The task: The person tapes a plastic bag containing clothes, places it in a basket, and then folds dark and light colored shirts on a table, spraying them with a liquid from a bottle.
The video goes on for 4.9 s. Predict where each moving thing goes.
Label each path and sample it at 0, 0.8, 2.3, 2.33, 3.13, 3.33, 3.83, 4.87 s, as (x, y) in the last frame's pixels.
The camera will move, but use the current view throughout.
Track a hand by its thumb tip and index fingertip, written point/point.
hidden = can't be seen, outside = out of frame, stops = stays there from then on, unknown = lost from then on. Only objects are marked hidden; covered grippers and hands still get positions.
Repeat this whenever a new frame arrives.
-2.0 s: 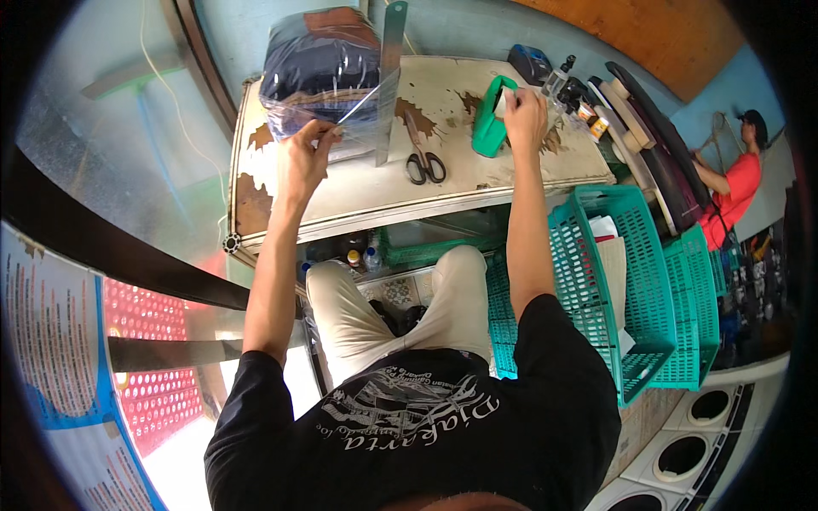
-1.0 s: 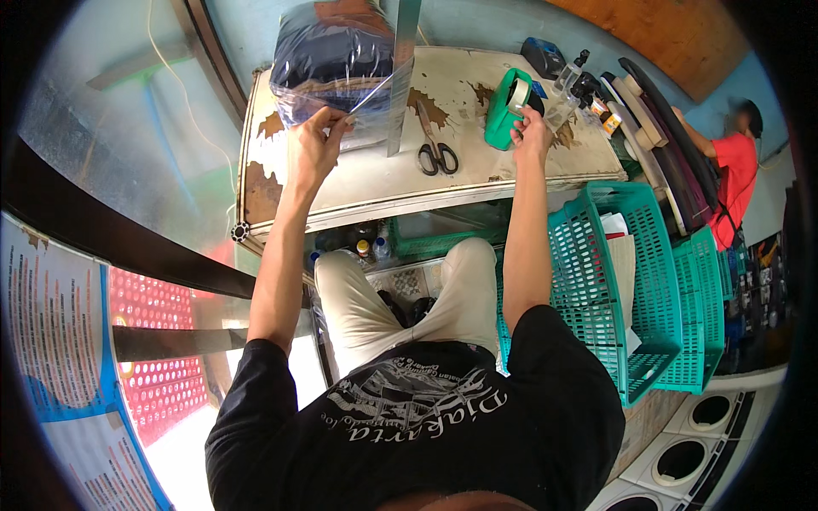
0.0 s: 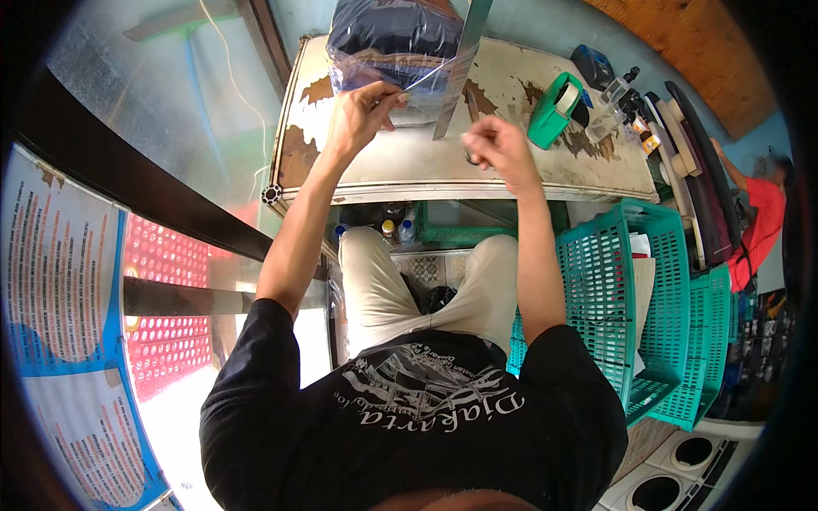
steel ruler: (461, 61) (461, 61) (457, 59) (456, 59) (455, 63) (454, 61) (454, 62) (496, 52)
strip of clear tape: (465, 138) (405, 93) hidden hidden hidden hidden hidden hidden
left hand: (400, 98)/(401, 95) (395, 99)/(399, 94) (397, 98)/(399, 96) (397, 99)/(399, 96) (393, 98)/(380, 93) (391, 90)/(364, 86) (392, 89)/(365, 88) (371, 106)/(353, 115)
right hand: (468, 137)/(472, 137) (408, 98)/(418, 97) outside outside outside outside outside unknown

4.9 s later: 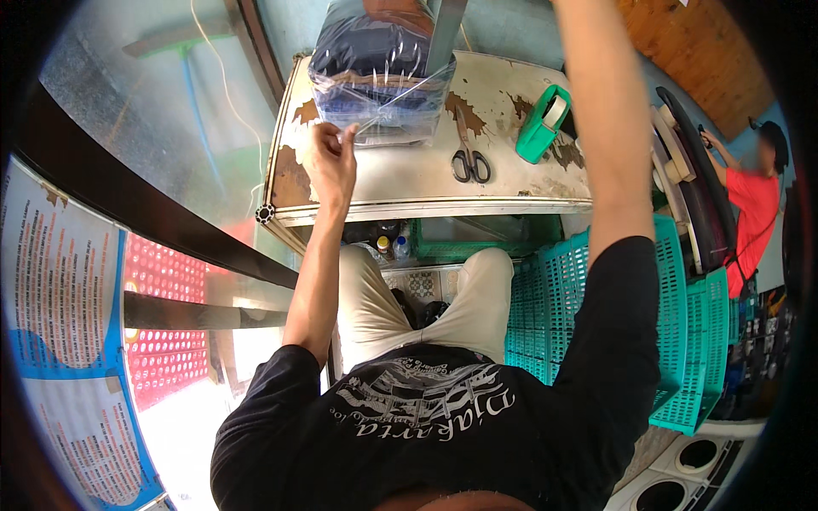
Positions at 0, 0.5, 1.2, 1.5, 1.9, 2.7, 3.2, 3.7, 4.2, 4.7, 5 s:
plastic bag of folded clothes: (380, 74) (382, 73) (382, 73) (382, 73) (382, 73) (382, 73) (382, 73) (384, 68) (393, 73) stops
steel ruler: (469, 71) (488, 65) (499, 121) stops
strip of clear tape: hidden hidden hidden (549, 128) (540, 143) (457, 141) (401, 110) (405, 94) (408, 96) hidden hidden
left hand: (358, 129)/(341, 138) (411, 157)/(395, 147) (534, 142)/(528, 134) (542, 143)/(537, 141) (549, 130)/(540, 141) (431, 137)/(414, 127) (383, 123)/(376, 129) (382, 110)/(373, 128) (384, 112)/(384, 133) (406, 136)/(400, 157) (535, 143)/(528, 139)

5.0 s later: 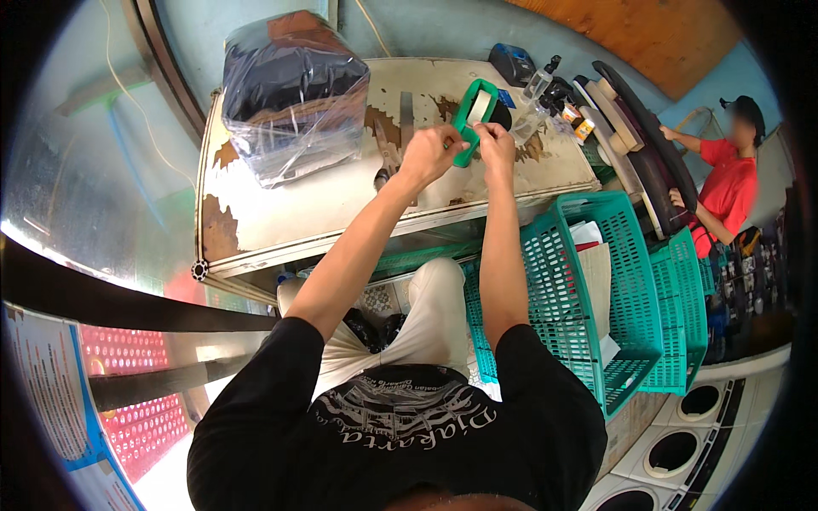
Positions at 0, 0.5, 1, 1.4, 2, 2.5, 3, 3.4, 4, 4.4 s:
strip of clear tape: (474, 125) (463, 149) (396, 179) (314, 172) (317, 149) (312, 147) (318, 145) hidden hidden hidden
strip of clear tape: hidden hidden hidden hidden hidden hidden hidden hidden (475, 124) (457, 166)
left hand: (459, 146)/(451, 143) (470, 140)/(462, 141) (380, 163)/(364, 146) (297, 163)/(287, 160) (305, 144)/(294, 144) (305, 143)/(292, 144) (295, 140)/(281, 145) (331, 137)/(316, 146) (464, 137)/(459, 142) (453, 144)/(445, 134)
right hand: (473, 117)/(476, 129) (462, 163)/(461, 171) (400, 188)/(408, 180) (333, 181)/(347, 168) (331, 154)/(352, 150) (324, 151)/(363, 97) (337, 149)/(360, 97) (401, 129)/(410, 109) (485, 126)/(473, 134) (456, 166)/(456, 171)

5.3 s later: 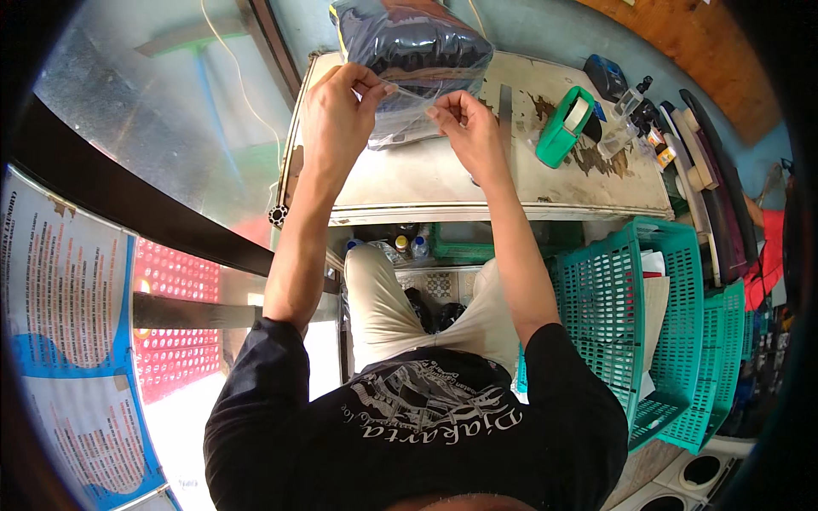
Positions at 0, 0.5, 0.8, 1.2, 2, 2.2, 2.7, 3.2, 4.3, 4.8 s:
strip of clear tape: hidden hidden hidden hidden hidden hidden (576, 129) (562, 148) (415, 140) (420, 132)
left hand: (383, 88)/(370, 86) (387, 78)/(374, 74) (387, 75)/(359, 71) (401, 83)/(335, 57) (374, 61)/(331, 38) (475, 94)/(467, 78) (557, 140)/(554, 141) (574, 140)/(559, 146) (400, 145)/(395, 147) (407, 142)/(399, 146)
right hand: (425, 114)/(436, 115) (418, 96)/(441, 101) (430, 107)/(459, 122) (429, 100)/(454, 121) (470, 108)/(483, 120) (567, 123)/(574, 132) (586, 125)/(575, 128) (559, 161)/(556, 170) (436, 132)/(446, 123) (434, 119)/(448, 102)

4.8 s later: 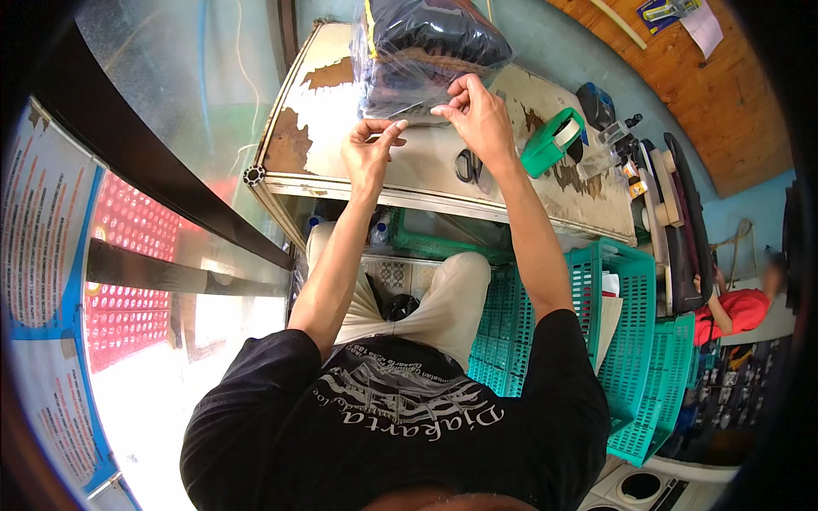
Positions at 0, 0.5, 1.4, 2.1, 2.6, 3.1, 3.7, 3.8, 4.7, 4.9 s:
plastic bag of folded clothes: (426, 55) (425, 52) (427, 49) (426, 52) (421, 52) (421, 52) (384, 62) (380, 65) (400, 47) (401, 42)
left hand: (404, 125)/(394, 127) (405, 112)/(394, 119) (407, 109)/(357, 75) (372, 109)/(353, 78) (430, 93)/(323, 64) (390, 103)/(309, 60) (296, 141)/(295, 147) (295, 149)/(293, 156) (299, 102)/(318, 108) (337, 85)/(350, 100)
right hand: (437, 108)/(454, 95) (431, 98)/(454, 91) (437, 100)/(468, 90) (468, 93)/(486, 107) (499, 178)/(508, 194) (494, 177)/(502, 192) (473, 202)/(487, 213) (473, 204)/(488, 215) (478, 36)/(449, 58) (465, 45)/(437, 58)

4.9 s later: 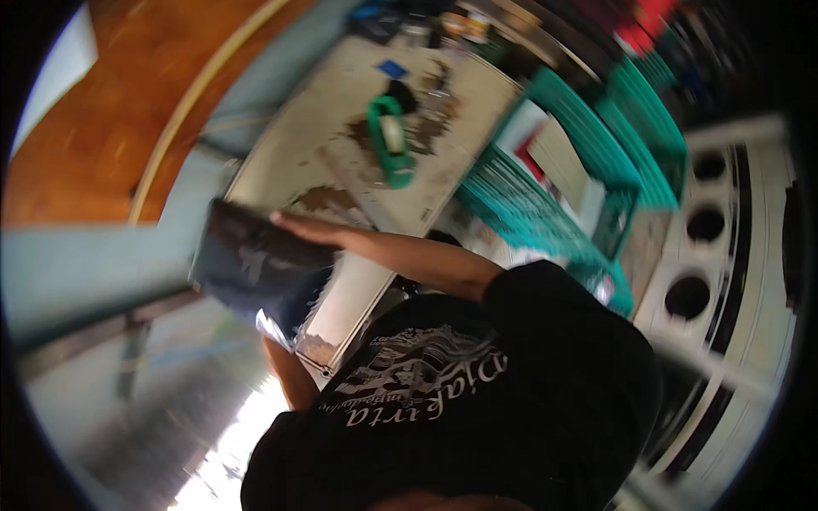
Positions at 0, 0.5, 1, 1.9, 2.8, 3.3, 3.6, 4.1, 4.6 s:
plastic bag of folded clothes: (262, 271) (314, 260) (533, 185) (623, 233) (635, 311) (607, 321) (596, 304) stops
left hand: (255, 278)/(268, 266) (276, 223)/(294, 220) (456, 124)/(456, 138) (626, 175)/(605, 195) (638, 275)/(619, 280) (594, 306)/(592, 312) (588, 299)/(577, 298) (554, 286)/(550, 286) (538, 269)/(531, 269)
right hand: (275, 217)/(271, 223) (372, 234)/(357, 207) (607, 246)/(595, 207) (632, 281)/(616, 273) (643, 331)/(630, 329) (615, 327)/(613, 326) (600, 306)/(606, 306) (602, 311)/(603, 316) (525, 313)/(523, 317)

